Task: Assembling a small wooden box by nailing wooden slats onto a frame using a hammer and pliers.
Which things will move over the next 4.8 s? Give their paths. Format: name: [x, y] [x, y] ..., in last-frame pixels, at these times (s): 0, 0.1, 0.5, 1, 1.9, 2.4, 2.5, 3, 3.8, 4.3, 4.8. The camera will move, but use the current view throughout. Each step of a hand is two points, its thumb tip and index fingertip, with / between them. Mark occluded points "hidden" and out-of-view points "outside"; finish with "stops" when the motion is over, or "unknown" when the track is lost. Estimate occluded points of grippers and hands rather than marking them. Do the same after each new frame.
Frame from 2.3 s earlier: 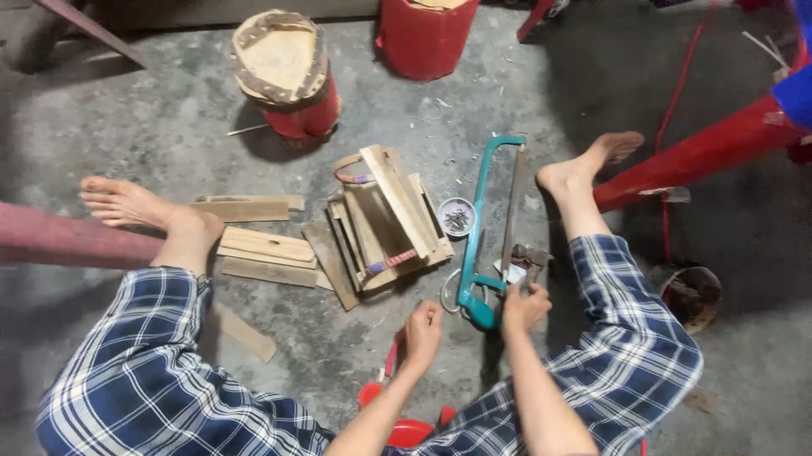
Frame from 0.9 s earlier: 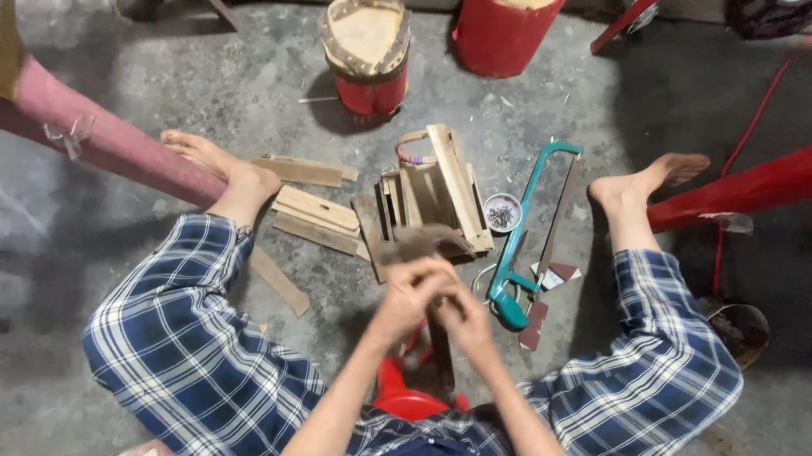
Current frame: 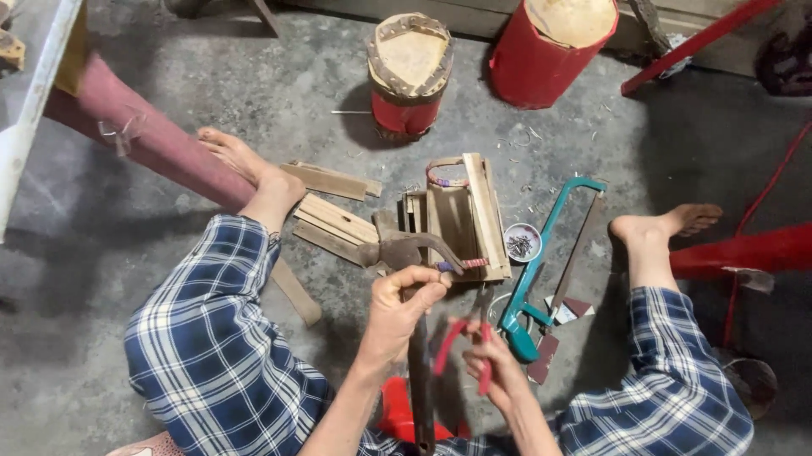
claw hammer with dark handle: [415, 298] [413, 295] [419, 301] [424, 314] [439, 323] [441, 325] [441, 325] [441, 325] [418, 329] [423, 337] [420, 279]
red-handled pliers: [475, 332] [493, 337] [496, 356] [450, 437] [524, 370] [526, 368] [526, 368] [518, 372] [539, 356] [540, 354] [530, 287]
left hand: [446, 292]/[446, 278] [444, 289]/[446, 275] [452, 299]/[455, 290] [461, 316]/[465, 310] [484, 331]/[489, 328] [486, 334]/[490, 328] [483, 334]/[487, 328] [483, 337]/[487, 333] [440, 361]/[445, 368] [436, 359]/[450, 331] [423, 272]/[434, 257]
right hand: [475, 353]/[470, 329] [490, 366]/[487, 339] [497, 373]/[479, 348] [483, 419]/[452, 414] [522, 392]/[499, 333] [528, 389]/[500, 332] [528, 387]/[504, 336] [504, 382]/[498, 370] [523, 364]/[508, 359] [529, 375]/[509, 357] [523, 306]/[505, 298]

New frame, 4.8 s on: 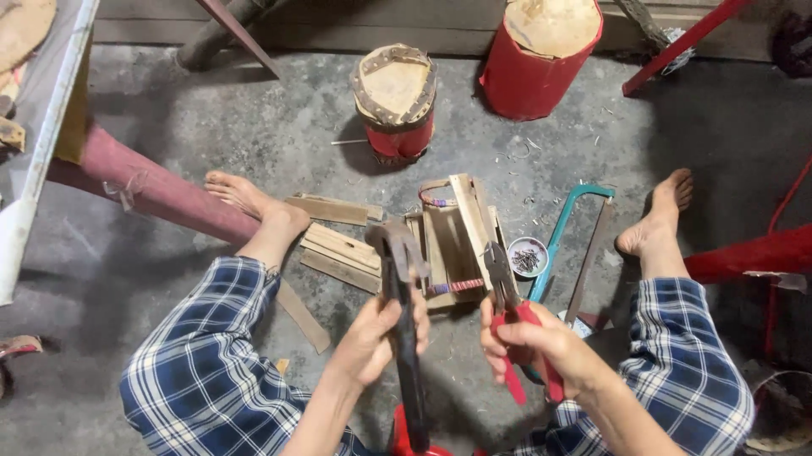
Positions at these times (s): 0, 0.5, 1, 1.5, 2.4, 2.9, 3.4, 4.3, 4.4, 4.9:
claw hammer with dark handle: [401, 310] [412, 299] [413, 302] [416, 305] [414, 309] [405, 309] stops
red-handled pliers: [513, 313] [504, 311] [493, 318] [493, 320] [491, 322] [488, 315] stops
small metal nail: hidden [475, 258] [463, 270] [462, 274] [461, 275] hidden hidden hidden hidden hidden
left hand: [401, 304]/[415, 287] [440, 304]/[444, 297] [442, 309]/[436, 315] [444, 314]/[436, 321] [443, 316]/[428, 332] [428, 311]/[418, 323] [416, 302]/[406, 300] [420, 308]/[415, 311] [422, 310]/[409, 324] [432, 313]/[417, 325]
right hand: [502, 333]/[485, 325] [490, 326]/[482, 321] [486, 340]/[470, 326] [485, 336]/[474, 324] [483, 335]/[472, 326] [490, 330]/[479, 314] [494, 323]/[491, 290] [488, 330]/[472, 322] stops

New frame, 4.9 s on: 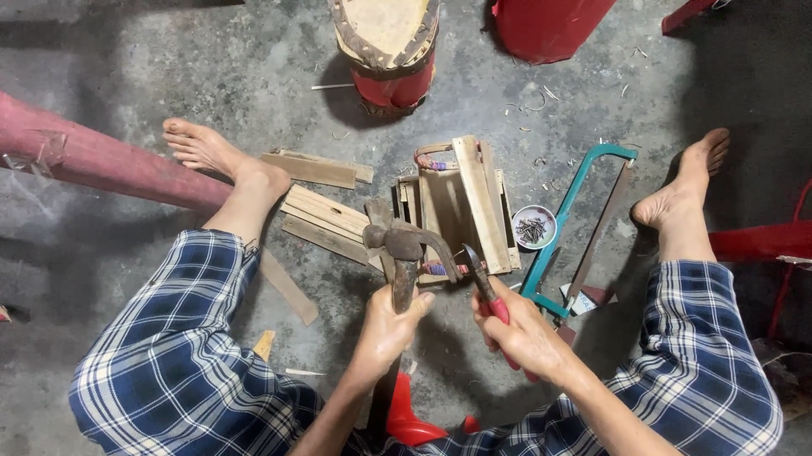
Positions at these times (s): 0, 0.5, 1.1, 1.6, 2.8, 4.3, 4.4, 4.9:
red-handled pliers: [492, 301] [489, 304] [492, 297] [493, 298] [493, 293] [488, 283] [487, 283] [496, 295]
left hand: [431, 299]/[414, 313] [434, 303]/[422, 313] [430, 302]/[420, 311] [438, 303]/[435, 295] [426, 305]/[423, 300] [419, 298]/[411, 283] [420, 305]/[415, 292] [430, 309]/[422, 318]
right hand: [489, 324]/[474, 312] [485, 325]/[473, 313] [488, 315]/[481, 298] [488, 313]/[482, 298] [498, 307]/[497, 293] [493, 296]/[501, 289] [490, 305]/[499, 295] [492, 316]/[473, 303]

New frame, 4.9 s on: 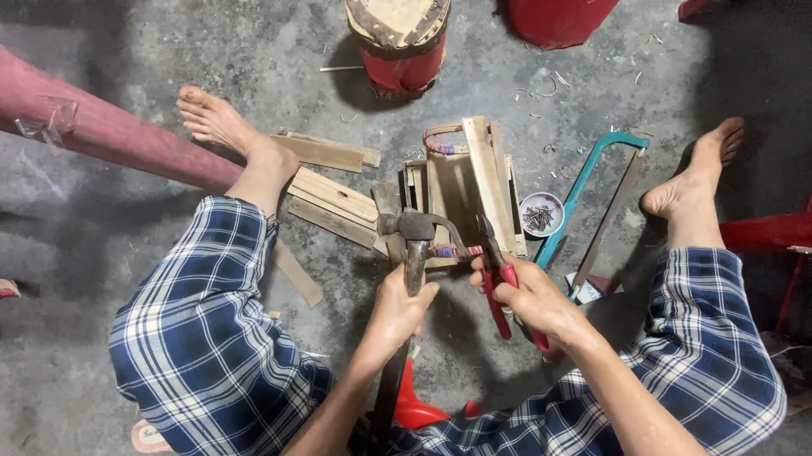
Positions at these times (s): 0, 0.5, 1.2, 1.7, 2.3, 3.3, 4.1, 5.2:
claw hammer with dark handle: [414, 276] [374, 263] [421, 252] [423, 236] [433, 245] [420, 268] [427, 288] [431, 297]
red-handled pliers: [501, 272] [573, 256] [486, 302] [476, 315] [481, 321] stops
wooden slat frame with wrapped hoops: [468, 189] [468, 189] [468, 189] [464, 170] [471, 180] [466, 198] stops
small metal nail: hidden hidden hidden hidden hidden [507, 262] [504, 278] [495, 285]
left hand: [434, 287]/[426, 296] [397, 260]/[393, 267] [443, 258]/[433, 249] [449, 240]/[443, 232] [454, 252]/[449, 246] [453, 272]/[444, 269] [461, 288]/[454, 286] [460, 304]/[453, 286]
right hand: [496, 292]/[478, 281] [570, 255]/[559, 226] [482, 315]/[489, 304] [472, 305]/[490, 300] [460, 208]/[462, 213] [519, 268]/[518, 248] [509, 285]/[510, 283] [500, 287]/[507, 288]

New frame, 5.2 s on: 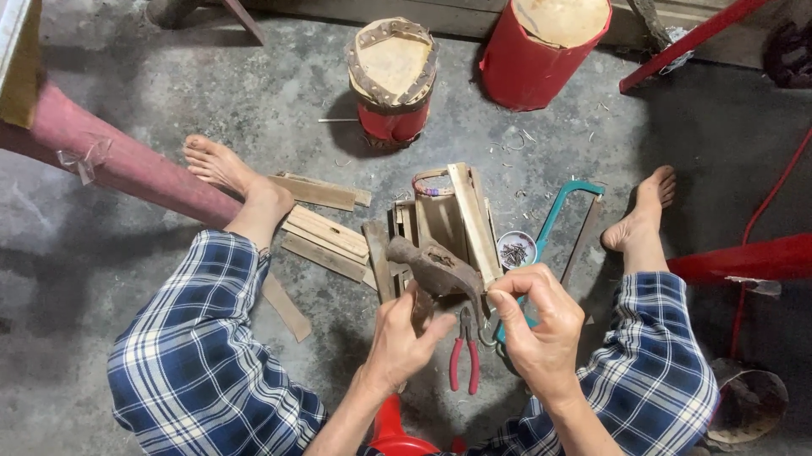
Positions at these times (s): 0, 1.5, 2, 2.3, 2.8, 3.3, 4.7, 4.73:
claw hammer with dark handle: [425, 312] [432, 325] stops
small metal nail: [485, 293] [498, 304] [495, 299] [493, 297] [491, 289] [490, 288] [485, 283] [485, 283]
left hand: [452, 316]/[444, 302] [433, 313]/[451, 287] [436, 315]/[453, 285] [438, 315]/[453, 285] [441, 314]/[454, 283] [441, 310]/[456, 299] [440, 307]/[453, 308] [441, 308]/[453, 309]
right hand: [489, 294]/[495, 295] [506, 300]/[511, 298] [495, 300]/[505, 300] [494, 296]/[502, 297] [491, 292]/[503, 295] [494, 290]/[499, 290] [490, 284]/[489, 290] [490, 284]/[489, 290]

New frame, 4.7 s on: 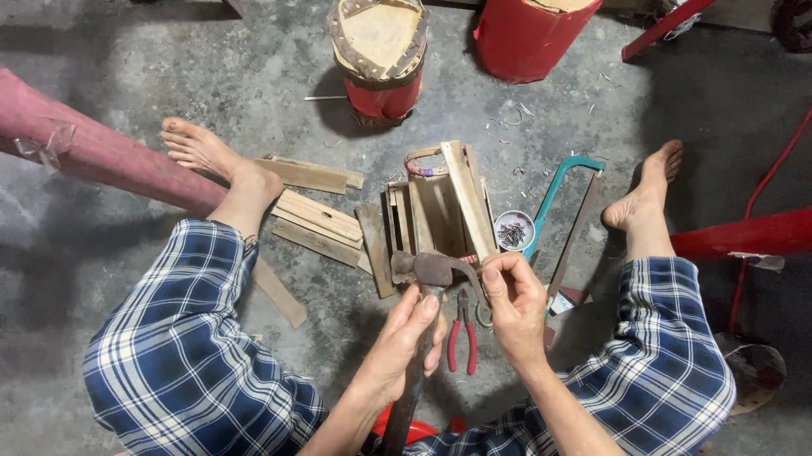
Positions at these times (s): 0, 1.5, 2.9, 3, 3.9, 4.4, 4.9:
red-handled pliers: [463, 329] [476, 330] [503, 321] [502, 321] [542, 278] [531, 279] [511, 295]
left hand: [433, 297]/[446, 297] [417, 289]/[433, 287] [425, 295]/[438, 289] [425, 296]/[439, 285] [435, 303]/[448, 296] stops
right hand: [485, 271]/[484, 277] [467, 346]/[458, 326] [517, 357]/[486, 323] [517, 359]/[488, 320] [520, 285]/[516, 274] [485, 284]/[496, 266] [479, 292]/[485, 284]

